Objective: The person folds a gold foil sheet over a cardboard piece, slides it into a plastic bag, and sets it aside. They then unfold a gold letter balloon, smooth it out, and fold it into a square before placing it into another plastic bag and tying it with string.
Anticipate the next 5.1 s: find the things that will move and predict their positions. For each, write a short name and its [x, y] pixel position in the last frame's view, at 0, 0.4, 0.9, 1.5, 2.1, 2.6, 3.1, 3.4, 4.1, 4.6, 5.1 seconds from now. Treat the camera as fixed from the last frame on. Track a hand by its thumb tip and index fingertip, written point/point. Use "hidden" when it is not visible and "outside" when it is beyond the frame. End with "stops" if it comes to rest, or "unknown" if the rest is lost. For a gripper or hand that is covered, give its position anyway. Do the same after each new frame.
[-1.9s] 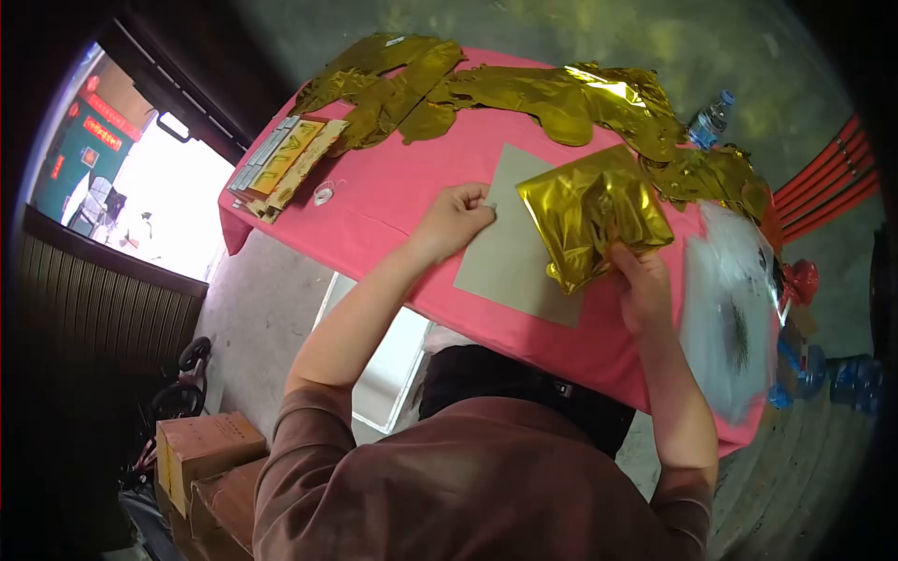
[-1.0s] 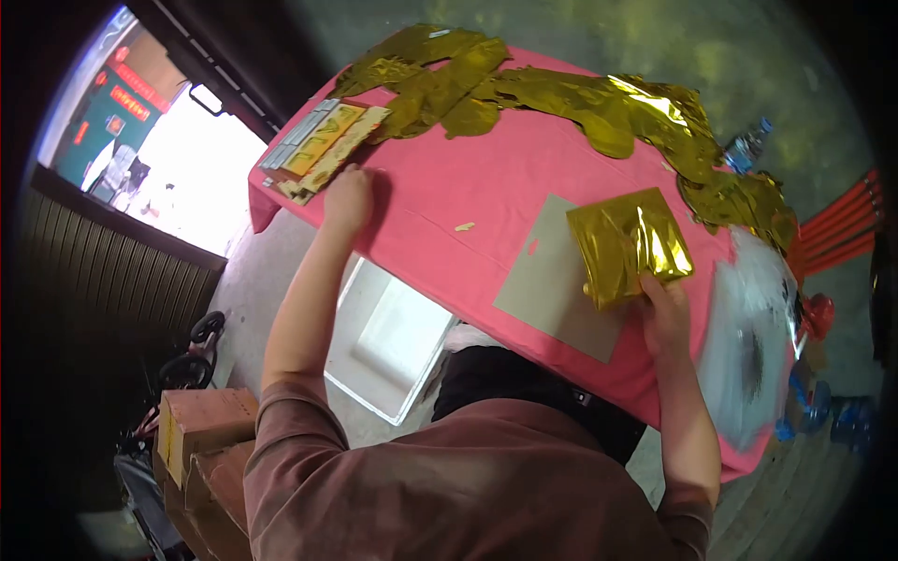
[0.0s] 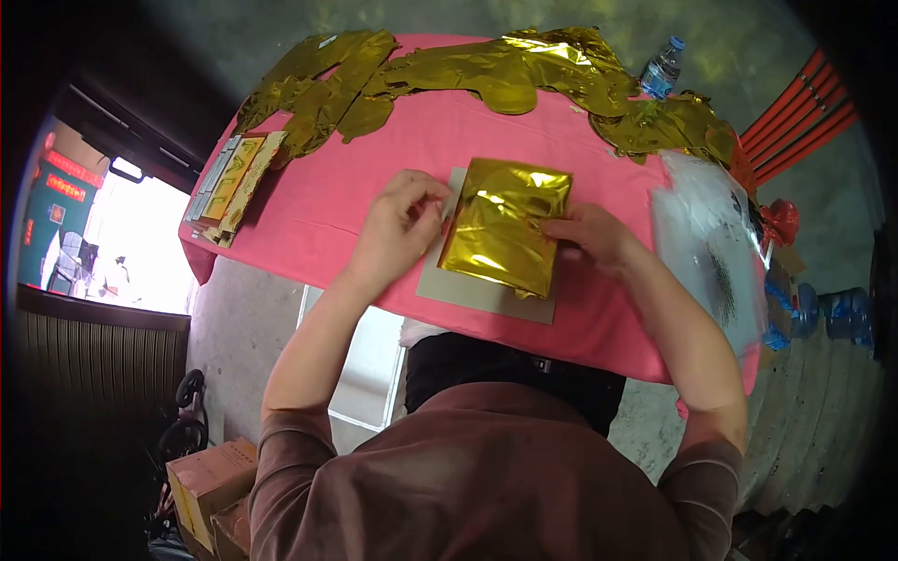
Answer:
folded gold foil balloon: [507, 224] [520, 236] [513, 237] [507, 234] stops
left hand: [431, 206]/[443, 193] [516, 270]/[525, 220] [516, 273]/[527, 221] [506, 294]/[523, 268] [521, 291]/[528, 281] [527, 298]/[538, 290] [514, 294]/[527, 287] [521, 293]/[529, 285] [516, 289]/[529, 285] [489, 301]/[509, 289] [516, 296]/[525, 284]
right hand: [544, 215]/[543, 222] [541, 239]/[544, 246] [542, 253]/[553, 182] [547, 299]/[529, 200] unknown

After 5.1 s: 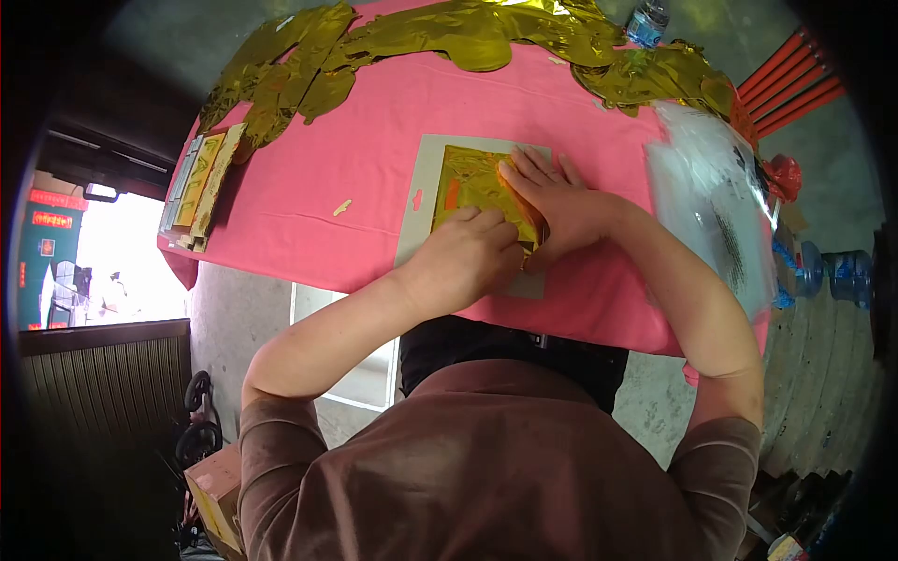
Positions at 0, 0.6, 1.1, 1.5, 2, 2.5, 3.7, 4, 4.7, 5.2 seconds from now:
folded gold foil balloon: [485, 196] [489, 201] [485, 207] [490, 211] [491, 209] [497, 213] [559, 228] [574, 232] [585, 225] [585, 225]
grey cardboard backing card: [473, 215] [473, 215] [473, 215] [473, 215] [473, 215] [473, 215] [538, 219] [552, 218] stops
left hand: [502, 271]/[510, 258] [490, 291]/[496, 279] [426, 252]/[420, 243] [478, 240]/[474, 157] [470, 253]/[461, 157] [479, 230]/[470, 159] [550, 138]/[535, 144] [581, 200]/[584, 165] unknown

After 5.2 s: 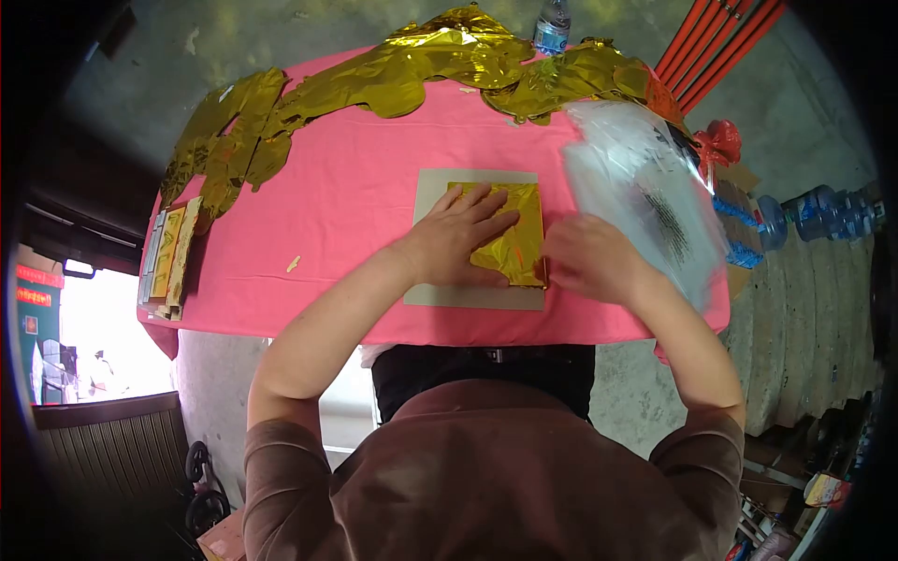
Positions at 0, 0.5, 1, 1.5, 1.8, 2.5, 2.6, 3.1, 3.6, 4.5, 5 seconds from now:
folded gold foil balloon: [505, 238] [502, 240] [489, 241] [462, 227] stops
clear plastic bag with printed warning: hidden hidden hidden hidden [662, 239] [430, 173] [369, 196] [326, 231] [339, 229] [309, 233] [317, 228]
left hand: [499, 281]/[514, 213] [495, 283]/[514, 215] [499, 285]/[515, 216] [596, 254]/[613, 238] [654, 279]/[661, 274] [311, 181]/[309, 171] [271, 222]/[269, 219] [301, 232]/[313, 219] [428, 199]/[423, 199] [360, 233]/[354, 216] [367, 224]/[357, 221]
right hand: [556, 277]/[551, 252] [554, 293]/[552, 286] [497, 245]/[512, 193] [496, 246]/[512, 196] [485, 246]/[506, 192] [488, 258]/[507, 199] stops

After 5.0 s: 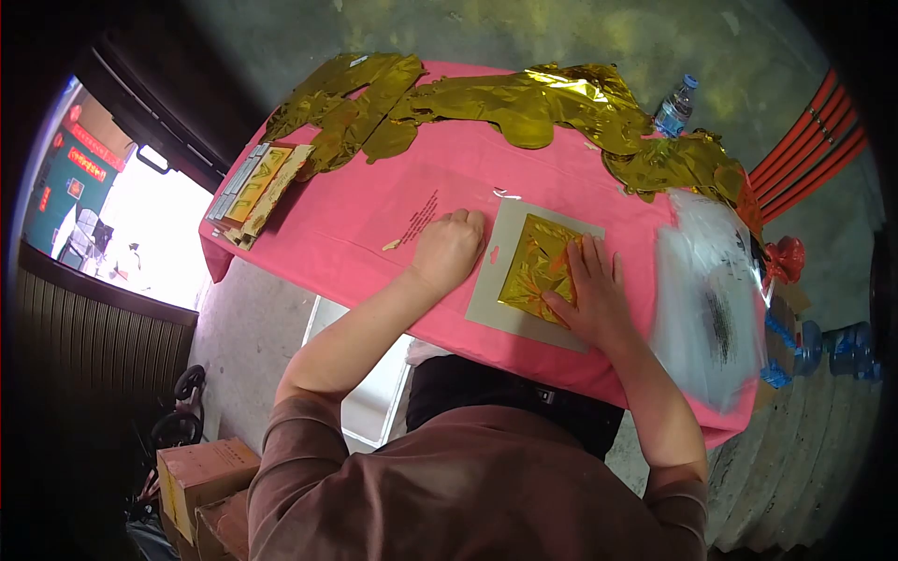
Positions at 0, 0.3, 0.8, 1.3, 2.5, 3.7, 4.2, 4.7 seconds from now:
left hand: [477, 236]/[469, 230] [484, 242]/[476, 237] [489, 235]/[479, 234] [487, 242]/[475, 235] [482, 284]/[467, 276] [484, 243]/[476, 228] [481, 243]/[471, 229] [481, 247]/[469, 232]

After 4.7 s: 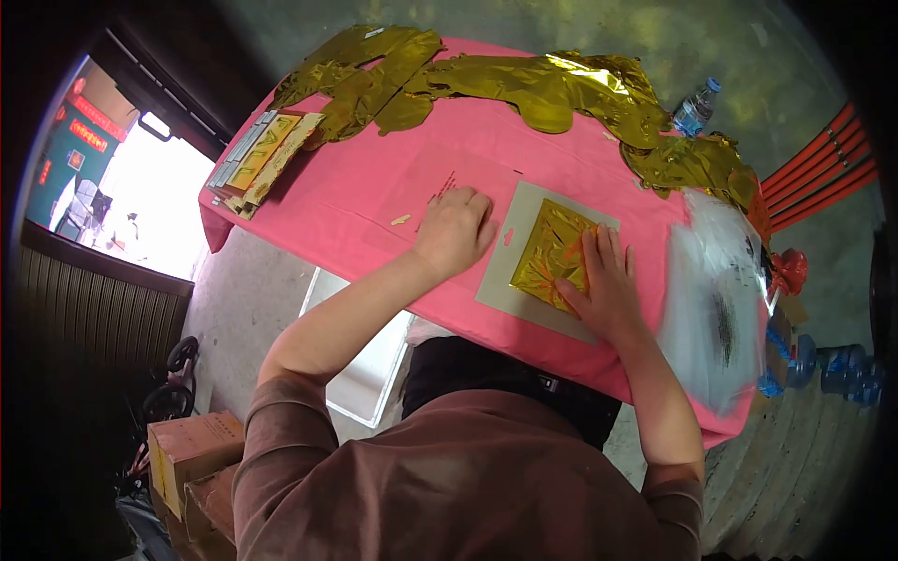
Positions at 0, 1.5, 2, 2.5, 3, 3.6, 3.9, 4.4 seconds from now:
grey cardboard backing card: [546, 259] [546, 259] [546, 259] [550, 262] [553, 262] [556, 263] [552, 262] [528, 255]
clear plastic bag with printed warning: [442, 201] [448, 207] [447, 214] [459, 216] [467, 215] stops
left hand: [494, 228]/[483, 213] [500, 234]/[490, 231] [495, 253]/[489, 247] [514, 248]/[507, 237] [531, 244]/[520, 234] [525, 248]/[520, 236] [513, 241]/[514, 231] [518, 247]/[512, 231]

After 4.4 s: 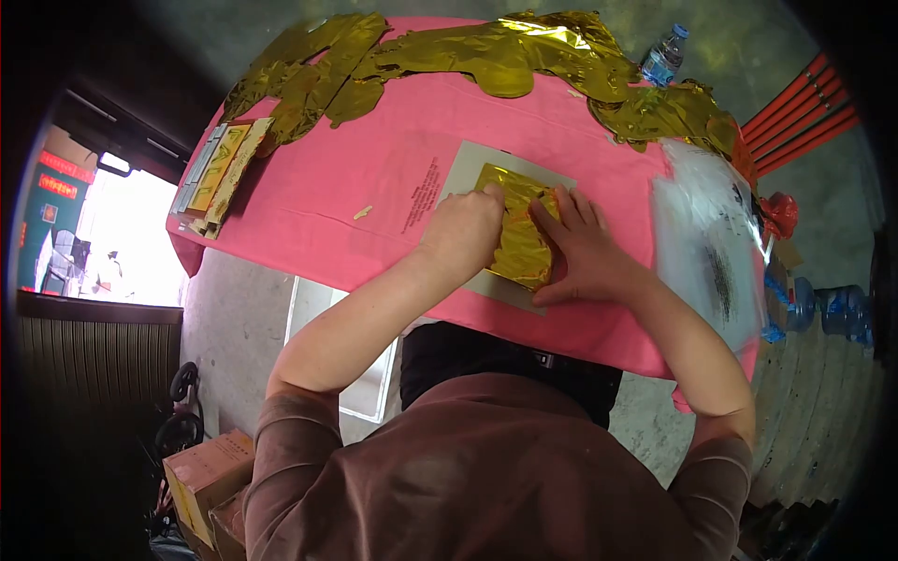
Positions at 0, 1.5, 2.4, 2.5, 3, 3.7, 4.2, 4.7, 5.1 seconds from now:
folded gold foil balloon: [521, 229] [532, 244] [495, 231] [494, 231] [489, 234] [467, 248] [464, 253] [454, 247] [465, 242]
grey cardboard backing card: [501, 230] [516, 241] [477, 228] [476, 229] [473, 236] [463, 248] [459, 251] [448, 246] [458, 241]
clear plastic bag with printed warning: [432, 203] [493, 233] [477, 226] [476, 226] [473, 233] [463, 245] [459, 247] [449, 243] [459, 238]
left hand: [490, 222]/[481, 207] [525, 260]/[518, 199] [520, 261]/[518, 199] [520, 259]/[517, 200] [512, 294]/[529, 222] [483, 336]/[504, 308] [491, 350]/[510, 320] [487, 353]/[507, 324] [505, 338]/[516, 306]
right hand: [541, 300]/[536, 201] [560, 307]/[568, 212] [526, 299]/[541, 198] [524, 299]/[541, 193] [533, 307]/[561, 196] [562, 280]/[559, 250] [524, 299]/[522, 291] [515, 295]/[516, 292] [590, 307]/[587, 290]

